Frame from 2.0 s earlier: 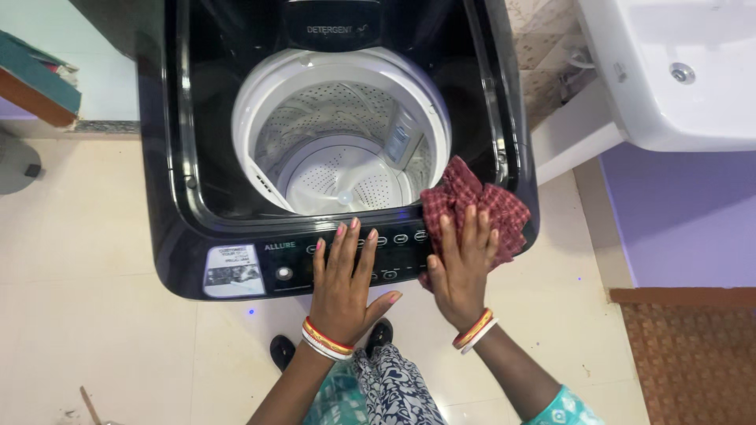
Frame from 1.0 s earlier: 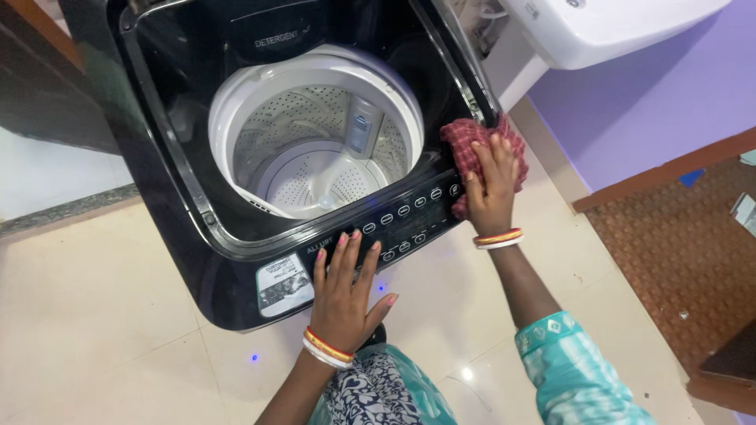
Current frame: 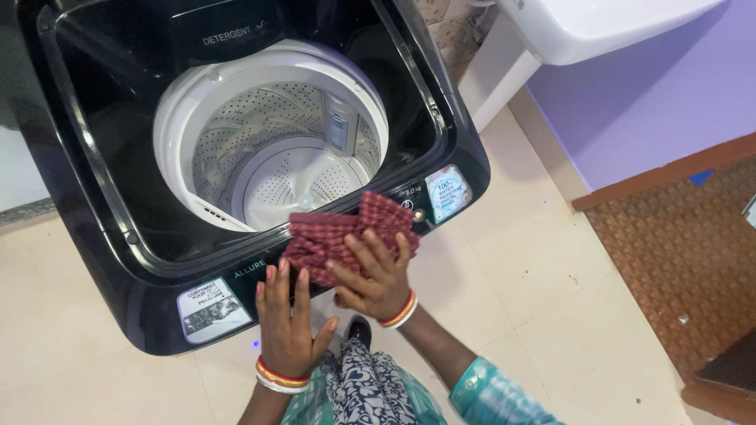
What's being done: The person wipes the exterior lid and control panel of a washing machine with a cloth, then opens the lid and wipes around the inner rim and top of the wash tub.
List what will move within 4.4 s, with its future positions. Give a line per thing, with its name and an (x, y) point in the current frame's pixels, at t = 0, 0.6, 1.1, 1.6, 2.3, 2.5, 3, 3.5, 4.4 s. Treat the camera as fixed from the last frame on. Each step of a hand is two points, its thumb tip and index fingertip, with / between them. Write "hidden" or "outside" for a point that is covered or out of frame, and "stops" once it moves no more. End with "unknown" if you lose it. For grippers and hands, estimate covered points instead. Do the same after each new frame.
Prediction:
red checkered cloth: (351, 242) (386, 271) (253, 292) (168, 266) (238, 302) (145, 314) (150, 265) (217, 327) (103, 141)
left hand: (337, 318)/(301, 272) (327, 349)/(310, 305) (166, 362)/(144, 318) (81, 335)/(107, 307) (130, 373)/(121, 344) (65, 369)/(81, 338) (51, 310)/(82, 282) (73, 336)/(98, 310) (88, 215)/(113, 199)
right hand: (342, 287)/(336, 260) (339, 298)/(368, 269) (220, 343)/(217, 314) (130, 321)/(130, 295) (234, 345)/(208, 349) (131, 371)/(107, 360) (132, 324)/(152, 308) (214, 371)/(200, 371) (91, 192)/(88, 173)

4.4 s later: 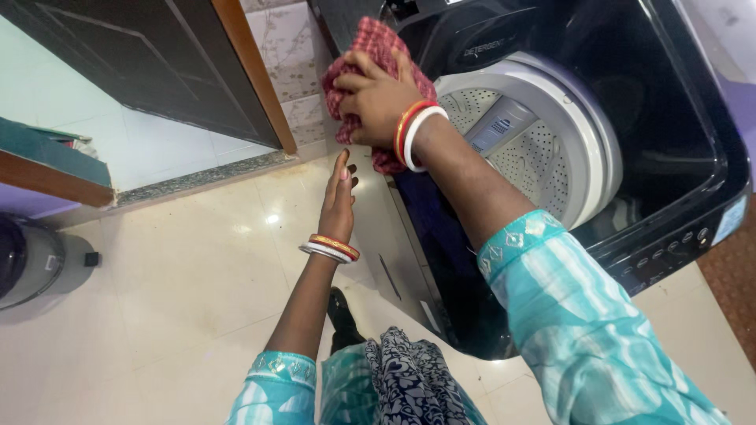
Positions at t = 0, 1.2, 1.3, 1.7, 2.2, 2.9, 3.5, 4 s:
red checkered cloth: (378, 90) (386, 178) (361, 131) (328, 129) (299, 35) (435, 327) (412, 293) (483, 280)
left hand: (341, 173)/(340, 153) (351, 206)/(341, 176) (330, 178)/(323, 152) (225, 119)/(235, 99) (238, 106)/(255, 88) (329, 226)/(334, 196) (338, 263)/(338, 234) (403, 306)/(398, 258)
right hand: (356, 148)/(347, 124) (376, 229)/(366, 201) (348, 181)/(340, 156) (321, 194)/(333, 183) (277, 116)/(284, 103) (424, 385)/(420, 376) (412, 347)/(409, 329) (440, 310)/(437, 291)

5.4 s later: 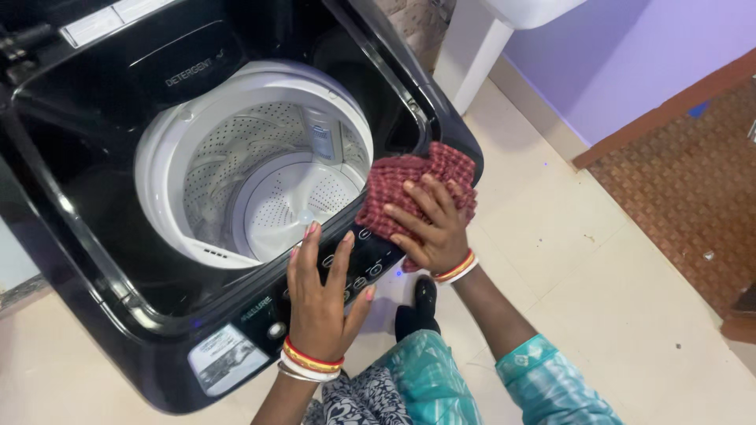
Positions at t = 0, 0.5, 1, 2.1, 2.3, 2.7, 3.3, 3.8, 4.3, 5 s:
red checkered cloth: (417, 196) (392, 59) (446, 147) (426, 117) (434, 135) (315, 18) (429, 145) (470, 217) (346, 23) outside
left hand: (369, 289)/(341, 235) (443, 206)/(405, 170) (439, 174)/(401, 148) (447, 101)/(386, 109) (449, 110)/(390, 120) (449, 110)/(394, 121) (496, 151)/(454, 155) (546, 248)/(513, 254) (475, 98)/(424, 93) outside
right hand: (390, 239)/(385, 208) (393, 84)/(377, 58) (435, 194)/(422, 169) (466, 152)/(441, 147) (473, 148)/(449, 153) (346, 37)/(316, 29) (468, 172)/(445, 164) (484, 222)/(484, 231) (365, 46)/(336, 34) outside

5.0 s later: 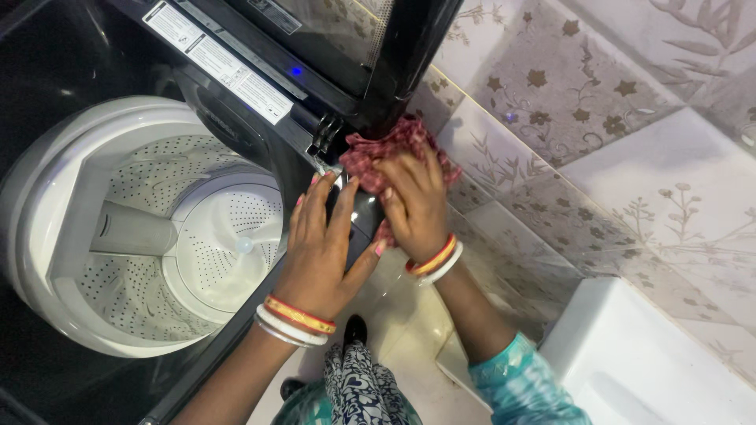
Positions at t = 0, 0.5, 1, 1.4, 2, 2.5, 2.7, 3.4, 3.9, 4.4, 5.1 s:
red checkered cloth: (398, 159) (395, 157) (388, 234) (253, 362) (395, 183) (384, 252) (305, 350) (356, 240) (221, 393) outside (59, 383)
left hand: (379, 247)/(353, 180) (390, 242)/(364, 169) (310, 329)/(277, 258) (221, 423)/(170, 350) (341, 333)/(325, 271) (333, 375)/(326, 315) outside/(250, 364) outside outside outside outside
right hand: (385, 196)/(379, 171) (404, 163)/(390, 140) (375, 253)/(398, 221) outside/(204, 403) (381, 219)/(374, 192) (357, 281)/(381, 256) (245, 387)/(279, 345) (346, 263)/(335, 231) outside/(192, 395) outside (13, 405)/outside

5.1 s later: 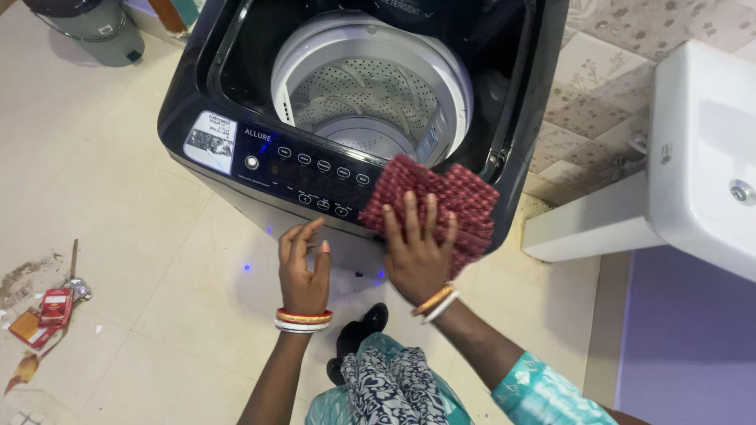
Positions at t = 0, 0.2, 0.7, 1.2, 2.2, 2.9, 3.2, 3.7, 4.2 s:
red checkered cloth: (432, 210) (306, 190) (485, 207) (373, 153) (521, 225) (279, 117) (358, 190) (432, 211) (270, 153)
left hand: (323, 247)/(321, 224) (251, 206)/(245, 186) (343, 207)/(343, 191) (274, 188)/(271, 157) (370, 238)/(366, 194) (226, 139)/(238, 131) (266, 189)/(260, 181) (284, 206)/(282, 196) (215, 165)/(218, 156)
right hand: (392, 245)/(388, 206) (290, 226)/(269, 191) (453, 232)/(460, 206) (329, 161)/(349, 127) (504, 217)/(541, 214) (239, 147)/(245, 114) (347, 213)/(322, 196) (396, 229)/(393, 211) (258, 180)/(256, 157)

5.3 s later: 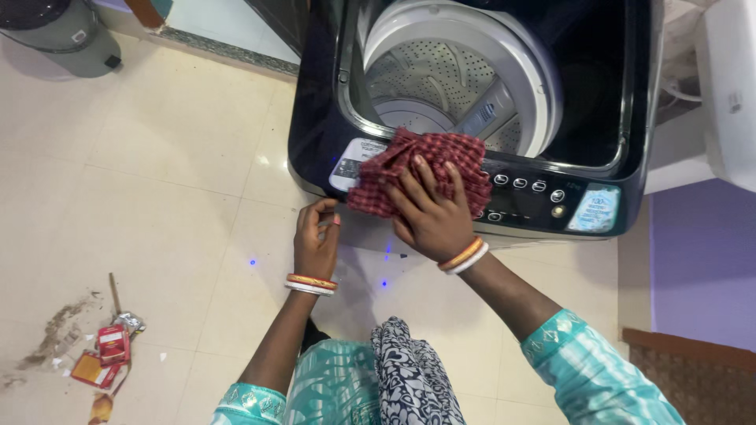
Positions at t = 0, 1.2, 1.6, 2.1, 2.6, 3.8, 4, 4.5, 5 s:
red checkered cloth: (422, 175) (584, 208) (515, 191) (492, 173) (489, 163) (377, 92) (380, 148) (348, 72) (373, 173)
left hand: (336, 218)/(333, 204) (439, 263)/(443, 251) (407, 228)/(399, 202) (380, 204)/(367, 174) (372, 198)/(356, 159) (326, 167)/(318, 139) (321, 185)/(317, 162) (294, 170)/(292, 147) (312, 178)/(316, 149)
right hand: (396, 217)/(391, 186) (539, 234)/(559, 206) (463, 206)/(487, 172) (457, 185)/(472, 150) (448, 151)/(464, 133) (348, 122)/(365, 69) (353, 201)/(346, 152) (320, 120)/(317, 95) (357, 233)/(340, 203)

